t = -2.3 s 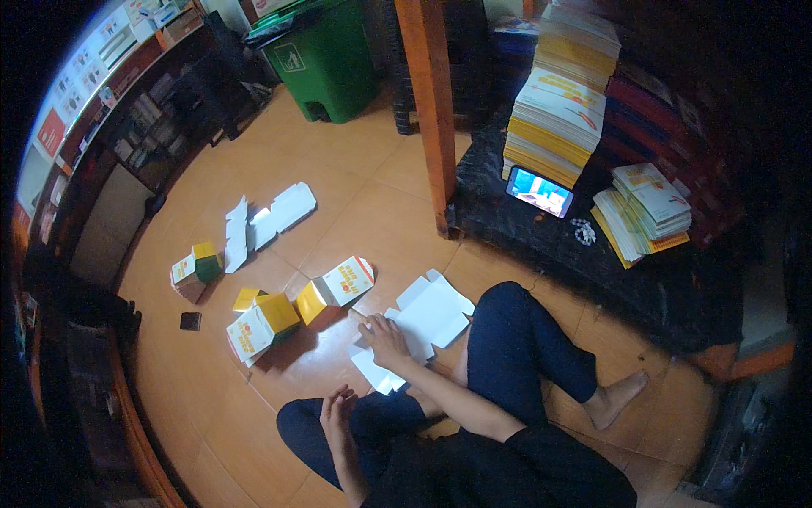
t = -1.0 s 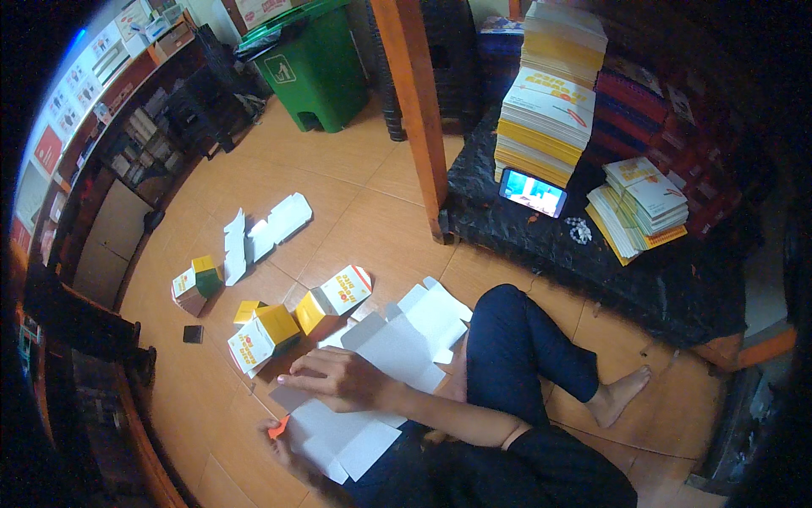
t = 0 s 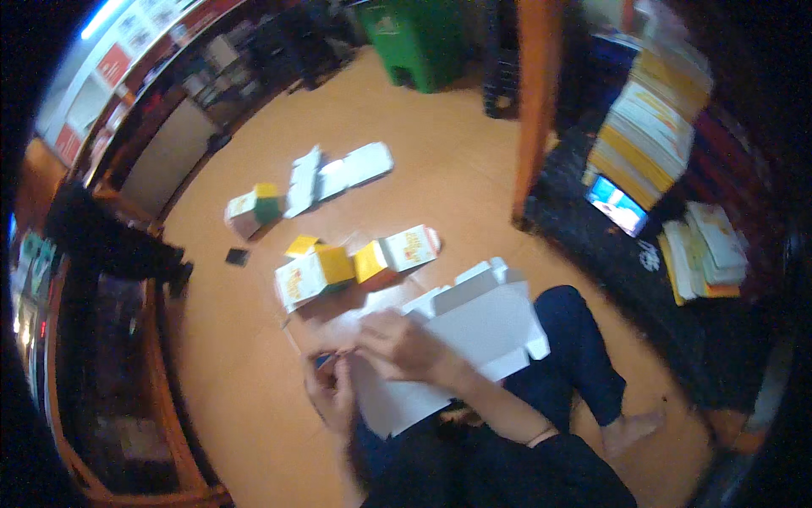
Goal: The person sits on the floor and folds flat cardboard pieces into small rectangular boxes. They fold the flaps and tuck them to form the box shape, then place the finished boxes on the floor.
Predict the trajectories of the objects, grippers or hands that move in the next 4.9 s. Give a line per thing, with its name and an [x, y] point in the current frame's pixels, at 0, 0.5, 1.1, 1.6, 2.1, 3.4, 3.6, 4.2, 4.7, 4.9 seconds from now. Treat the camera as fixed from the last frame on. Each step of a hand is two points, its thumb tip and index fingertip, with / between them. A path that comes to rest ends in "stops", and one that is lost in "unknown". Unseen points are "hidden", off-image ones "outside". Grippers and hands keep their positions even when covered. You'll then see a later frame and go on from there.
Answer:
printed cardboard box blank with yellow, orange and green panels: [444, 349] [329, 346] [328, 349] [327, 367] [337, 366] [328, 374] [320, 370] [303, 338] [305, 361] [304, 325]
left hand: [340, 363]/[331, 353] [356, 353]/[346, 349] [354, 355]/[345, 350] [338, 357]/[317, 344] [408, 372]/[350, 331] [324, 366]/[319, 345] [307, 368]/[306, 346] [399, 365]/[362, 340] [380, 346]/[368, 339] [386, 347]/[378, 343]
right hand: [365, 355]/[356, 342] [367, 353]/[352, 338] [357, 347]/[359, 335] [356, 363]/[342, 343] [370, 348]/[351, 304] [340, 385]/[332, 364] [340, 392]/[322, 355] [363, 323]/[365, 318] [373, 319]/[368, 307] [382, 314]/[379, 300]

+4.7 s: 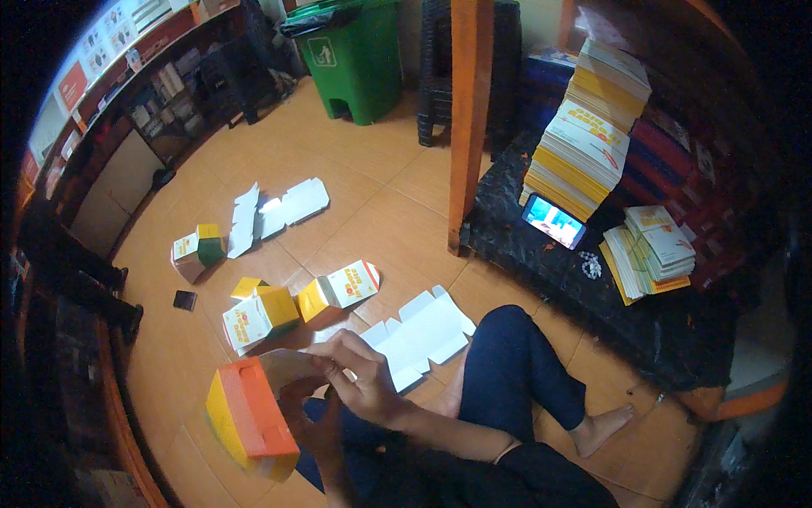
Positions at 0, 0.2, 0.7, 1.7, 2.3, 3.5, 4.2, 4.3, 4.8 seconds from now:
printed cardboard box blank with yellow, orange and green panels: [260, 406] [255, 371] [267, 401] [276, 382] [274, 382] [301, 398] [305, 388] [314, 395] [284, 391]
left hand: [331, 385]/[318, 380] [337, 386]/[328, 383] [312, 379]/[311, 373] [324, 370]/[323, 358] [326, 365]/[329, 353] [307, 376]/[308, 366] [304, 385]/[297, 375] [304, 388]/[294, 381] [305, 392]/[298, 387]
right hand: [319, 360]/[313, 349] [327, 356]/[323, 342] [320, 377]/[305, 367] [336, 364]/[331, 363] [337, 351]/[338, 351] [335, 379]/[313, 357] [320, 380]/[321, 373] [324, 381]/[325, 372] [315, 391]/[307, 381]

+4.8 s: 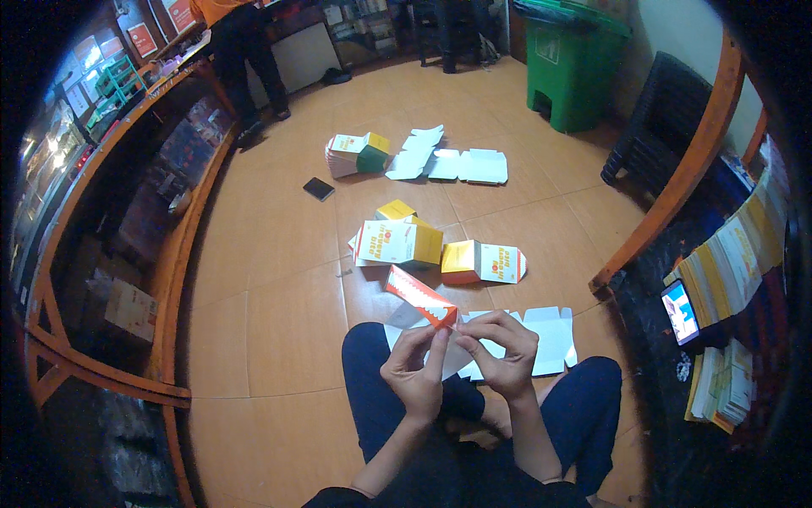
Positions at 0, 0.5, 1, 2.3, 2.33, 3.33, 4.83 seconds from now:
printed cardboard box blank with yellow, orange and green panels: [426, 324] [437, 322] [410, 287] [409, 318] [410, 320] [404, 335] [404, 345]
left hand: [443, 334]/[439, 327] [450, 333]/[445, 323] [344, 307]/[350, 291] [431, 340]/[408, 324] [429, 342]/[409, 328] [415, 333]/[416, 324] [423, 351]/[415, 330]
right hand: [460, 339]/[462, 326] [458, 334]/[463, 321] [458, 331]/[459, 295] [470, 336]/[482, 322] [469, 337]/[480, 323] [450, 335]/[456, 326] [455, 347]/[461, 333]

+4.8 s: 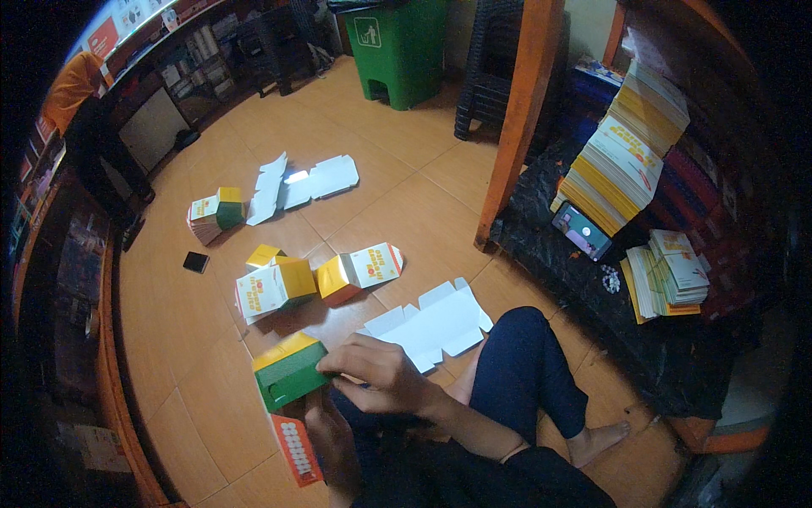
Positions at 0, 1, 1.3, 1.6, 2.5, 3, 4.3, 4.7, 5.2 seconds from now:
printed cardboard box blank with yellow, orange and green panels: [292, 394] [295, 374] [299, 369] [304, 362] [320, 341] [351, 363] [354, 338] [377, 381] [319, 321]
left hand: [317, 389]/[303, 372] [315, 370]/[316, 354] [316, 372]/[314, 355] [321, 371]/[320, 354] [335, 375]/[334, 367] [354, 409]/[344, 375] [352, 374]/[334, 353] [327, 372]/[332, 371] [324, 324]/[308, 333]
right hand: [335, 377]/[327, 366] [334, 374]/[332, 361] [333, 370]/[329, 357] [333, 371]/[331, 363] [363, 330]/[355, 289] [344, 333]/[340, 315] [368, 324]/[362, 316] [367, 381]/[351, 355] [366, 325]/[362, 304]

